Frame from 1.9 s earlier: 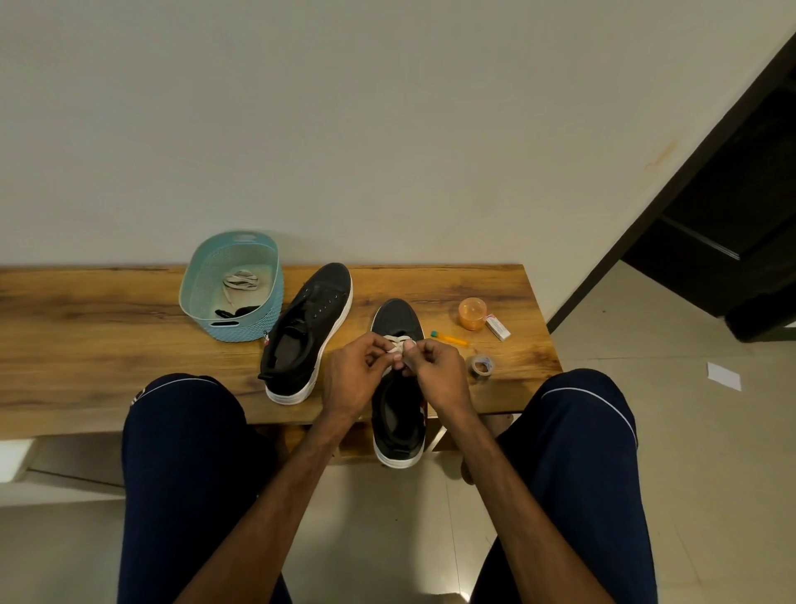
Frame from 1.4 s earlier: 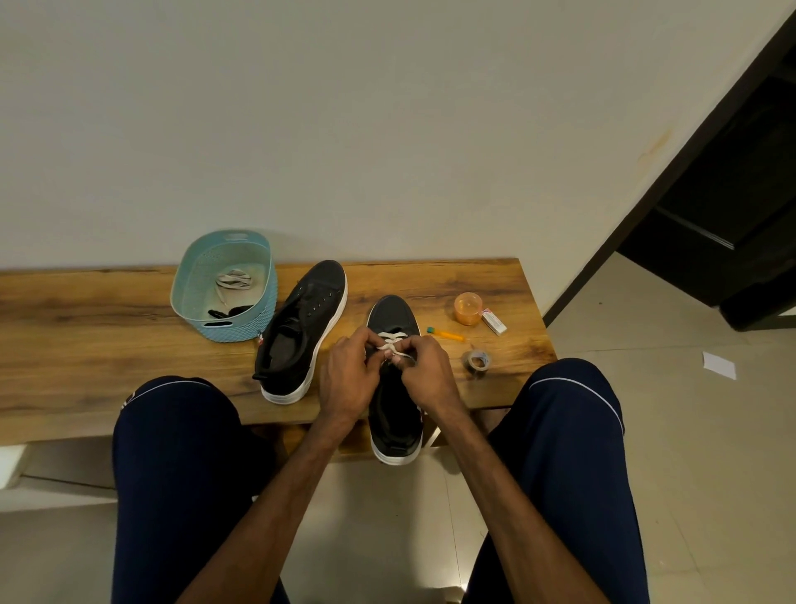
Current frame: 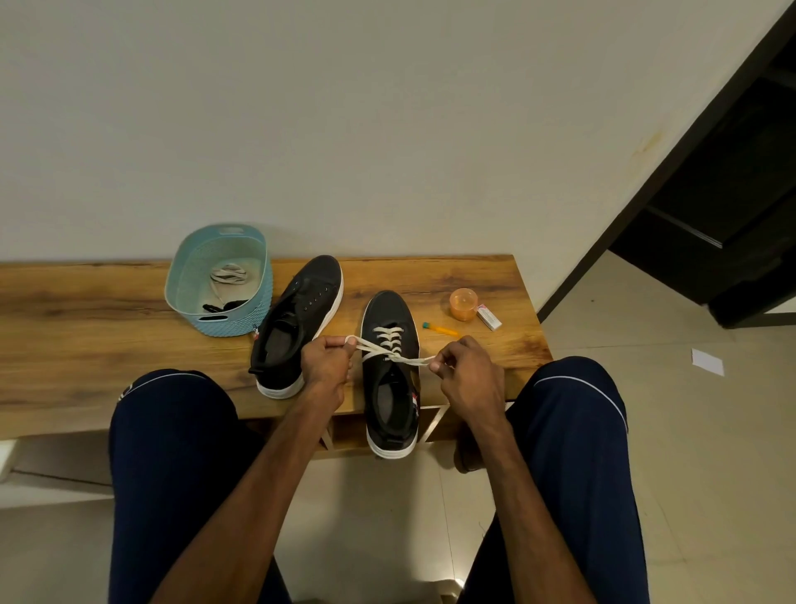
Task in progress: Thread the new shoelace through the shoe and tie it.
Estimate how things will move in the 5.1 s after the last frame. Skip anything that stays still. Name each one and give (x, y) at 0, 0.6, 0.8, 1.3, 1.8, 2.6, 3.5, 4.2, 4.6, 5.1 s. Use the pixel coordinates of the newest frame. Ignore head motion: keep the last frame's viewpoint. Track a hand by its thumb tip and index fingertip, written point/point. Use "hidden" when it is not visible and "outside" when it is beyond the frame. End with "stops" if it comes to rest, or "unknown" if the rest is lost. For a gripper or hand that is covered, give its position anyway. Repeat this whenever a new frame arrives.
black sneaker with white sole: (391, 375) (391, 375) (391, 375) (391, 375) (389, 375) (390, 331) (393, 304) stops
black sneaker with white sole: (296, 326) (296, 326) (296, 326) (296, 326) (296, 326) (296, 326) (314, 338) stops
white shoelace: (391, 351) (389, 352) (389, 352) (389, 346) (388, 354) (393, 294) stops
white shoelace: (229, 275) (229, 275) (229, 275) (229, 275) (229, 275) (229, 275) (229, 275) (212, 271) (209, 282) (223, 236)
left hand: (352, 343)/(348, 342) (379, 359)/(381, 343) (381, 359)/(376, 362) (391, 393)/(393, 383) (384, 385)/(373, 380) (358, 353)/(357, 336) (297, 382)/(299, 366) (215, 325)/(219, 290) (225, 325)/(221, 291) (236, 311)/(224, 281)
right hand: (429, 364)/(434, 363) (406, 368)/(404, 365) (393, 378)/(401, 379) (389, 363)/(390, 354) (390, 392)/(402, 371) (410, 342)/(418, 338) (338, 384)/(315, 370) (233, 276)/(222, 276) (215, 296)/(220, 291) (234, 237)/(228, 232)

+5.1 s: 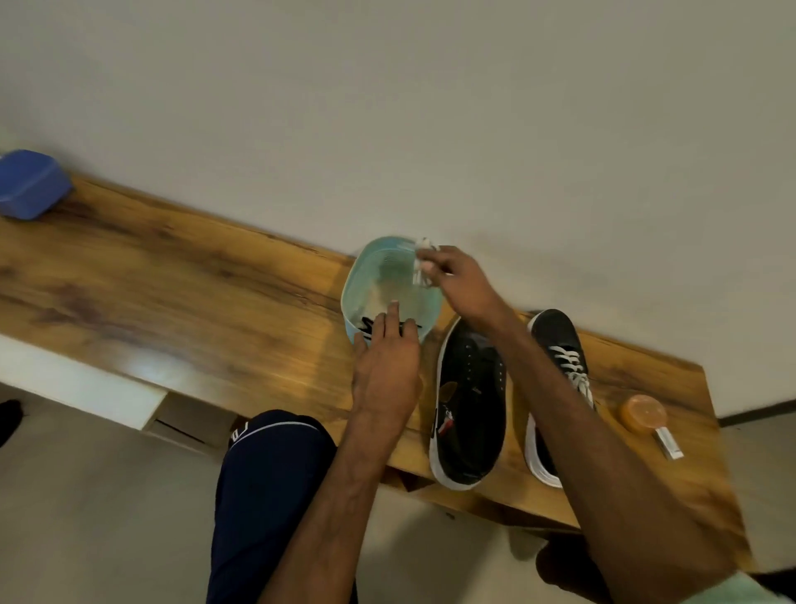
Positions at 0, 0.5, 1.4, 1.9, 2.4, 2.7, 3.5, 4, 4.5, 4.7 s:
black sneaker with white sole: (470, 401) (470, 401) (472, 428) (472, 428) (472, 428) (472, 428) (479, 458) (481, 463) (484, 466) (486, 467)
white shoelace: (424, 263) (570, 434) (564, 434) (539, 433) (544, 444) (541, 447) (535, 462) (527, 462) (529, 468) (534, 467)
left hand: (419, 352)/(414, 313) (450, 426)/(443, 393) (517, 404)/(512, 416) (517, 390)/(517, 381) (535, 401)/(530, 399) (525, 391)/(522, 391) (511, 417)/(494, 406) (505, 428)/(503, 406) (504, 415)/(505, 413) (497, 401)/(499, 400)
right hand: (435, 267)/(426, 257) (562, 437)/(558, 418) (581, 434)/(593, 413) (564, 427)/(577, 395) (550, 424)/(545, 416) (545, 425)/(540, 422) (533, 421)/(532, 426) (524, 416)/(525, 417) (525, 419)/(524, 418) (533, 404)/(526, 395)

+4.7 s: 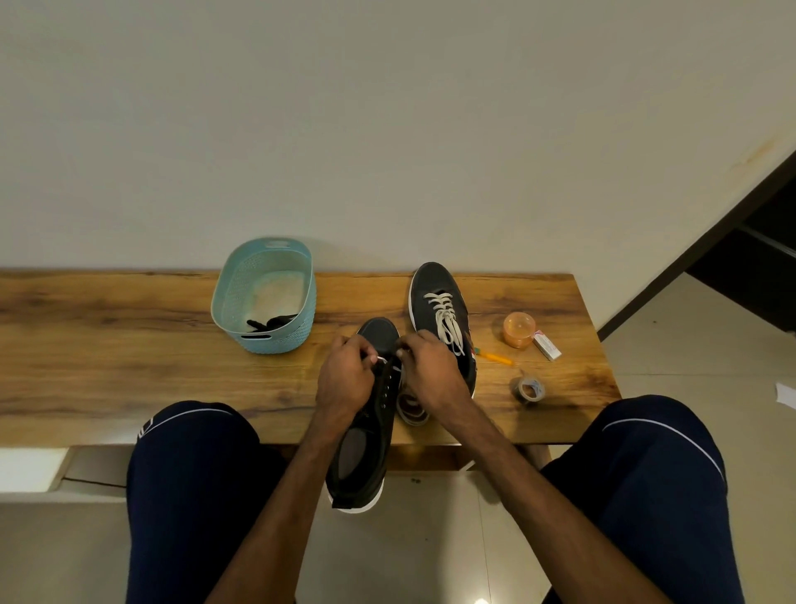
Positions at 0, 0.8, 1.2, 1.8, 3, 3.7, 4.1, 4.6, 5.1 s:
white shoelace: (409, 401) (364, 366) (359, 365) (350, 357) (351, 365) (315, 340) (327, 362) (358, 377) (370, 377)
left hand: (373, 356)/(374, 355) (348, 361)/(353, 360) (346, 363)/(357, 360) (326, 343)/(329, 348) (348, 354)/(328, 357) (266, 306)/(286, 320) (298, 329)/(315, 342) (310, 356)/(322, 372) (311, 382)/(325, 392)
right hand: (401, 349)/(398, 344) (370, 366)/(368, 370) (365, 364)/(365, 368) (348, 383)/(367, 355) (349, 387)/(397, 351) (353, 383)/(398, 353) (359, 367)/(394, 349) (403, 334)/(396, 337) (409, 396)/(410, 403)

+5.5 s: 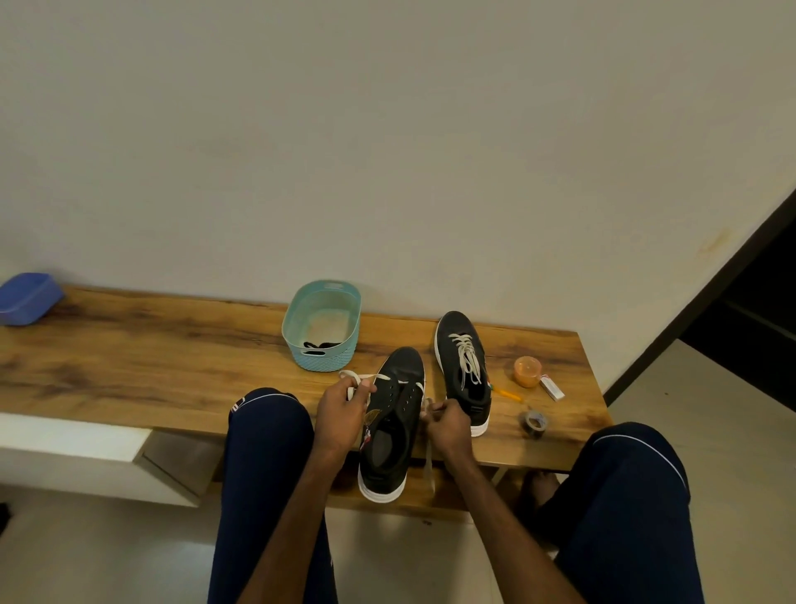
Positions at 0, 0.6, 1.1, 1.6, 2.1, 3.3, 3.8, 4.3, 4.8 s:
white shoelace: (400, 382) (404, 382) (403, 383) (387, 385) (386, 377) (394, 287) (393, 339) (405, 382) (400, 381)
left hand: (364, 380)/(375, 387) (377, 367)/(381, 374) (391, 377)/(383, 369) (367, 383)/(370, 392) (355, 348)/(352, 362) (355, 21)/(372, 20) (359, 214)/(396, 221) (396, 384)/(380, 393) (395, 385)/(385, 387)
right hand: (422, 415)/(432, 410) (430, 390)/(438, 381) (428, 382)/(430, 382) (406, 392)/(411, 380) (425, 348)/(424, 350) (397, 162)/(383, 168) (391, 227)/(385, 230) (415, 377)/(421, 390) (421, 381)/(423, 393)

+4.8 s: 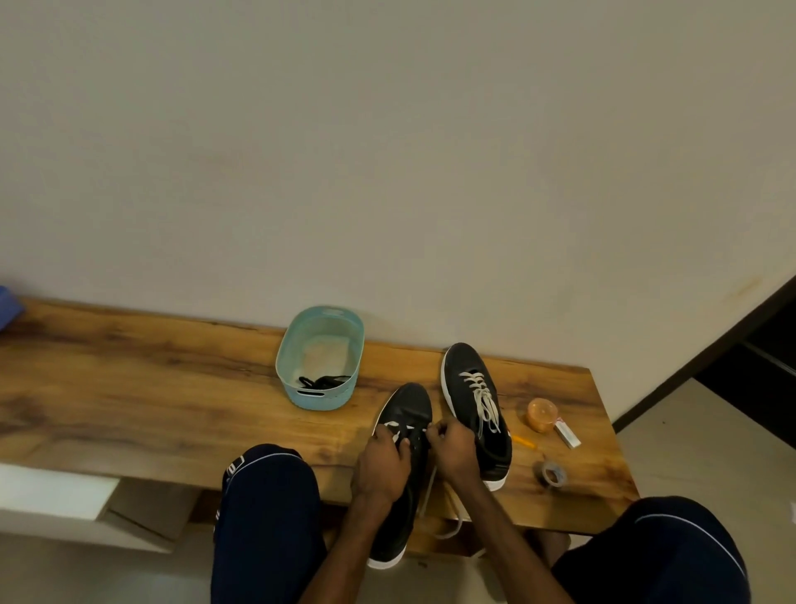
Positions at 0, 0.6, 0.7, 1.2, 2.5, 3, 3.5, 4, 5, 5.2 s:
white shoelace: (408, 428) (420, 433) (429, 439) (466, 341) (423, 459) (405, 430) (409, 431) (441, 371) (440, 479) (427, 456)
left hand: (404, 435)/(391, 435) (385, 415)/(395, 422) (389, 386)/(402, 391) (479, 166)/(488, 155) (384, 349)/(389, 355) (401, 451)/(405, 455) (402, 444)/(405, 447) (432, 231)/(433, 231) (373, 230)/(368, 236) (343, 316)/(338, 320)
right hand: (431, 428)/(432, 441) (455, 405)/(447, 400) (460, 372)/(458, 355) (509, 161)/(509, 151) (482, 369)/(468, 373) (423, 432)/(430, 438) (437, 418)/(436, 426) (463, 209)/(459, 203) (518, 241)/(512, 241) (497, 319)/(491, 319)

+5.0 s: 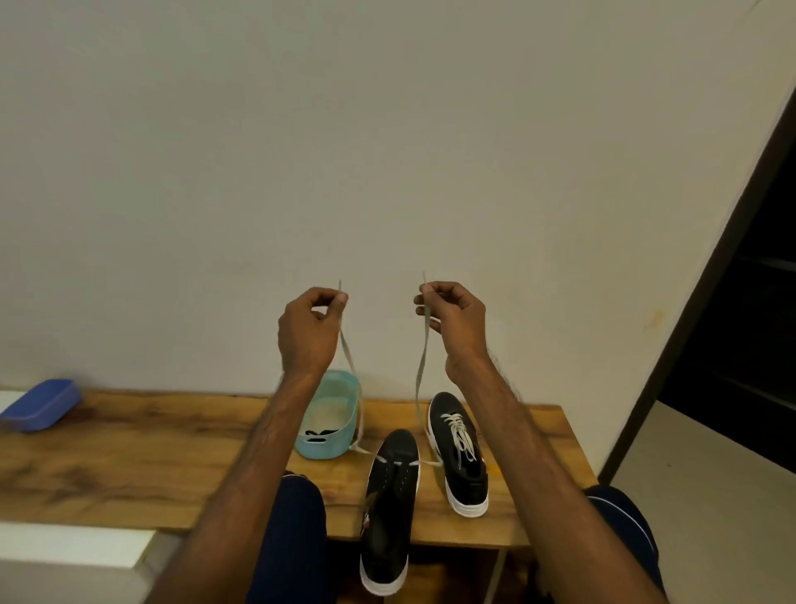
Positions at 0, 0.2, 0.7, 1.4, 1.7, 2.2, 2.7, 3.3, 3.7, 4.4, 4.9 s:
white shoelace: (396, 458) (396, 459) (396, 458) (380, 461) (379, 459) (381, 468) (384, 469) (375, 452) (385, 470) (367, 472) (381, 475)
left hand: (340, 298)/(339, 303) (330, 361)/(328, 365) (365, 436)/(364, 442) (398, 479)/(386, 472) (390, 470)/(381, 459) (381, 469)/(379, 459) (392, 459)/(387, 463) (352, 433)/(355, 434) (393, 472)/(383, 476) (344, 455)/(345, 474) (377, 472)/(379, 466)
right hand: (426, 295)/(424, 296) (435, 351)/(432, 352) (423, 444)/(421, 445) (405, 453)/(405, 455) (403, 459)/(403, 460) (397, 473)/(397, 474) (397, 474)/(398, 474) (393, 477)/(398, 473) (397, 474)/(413, 466) (402, 478)/(414, 471) (402, 478)/(411, 472)

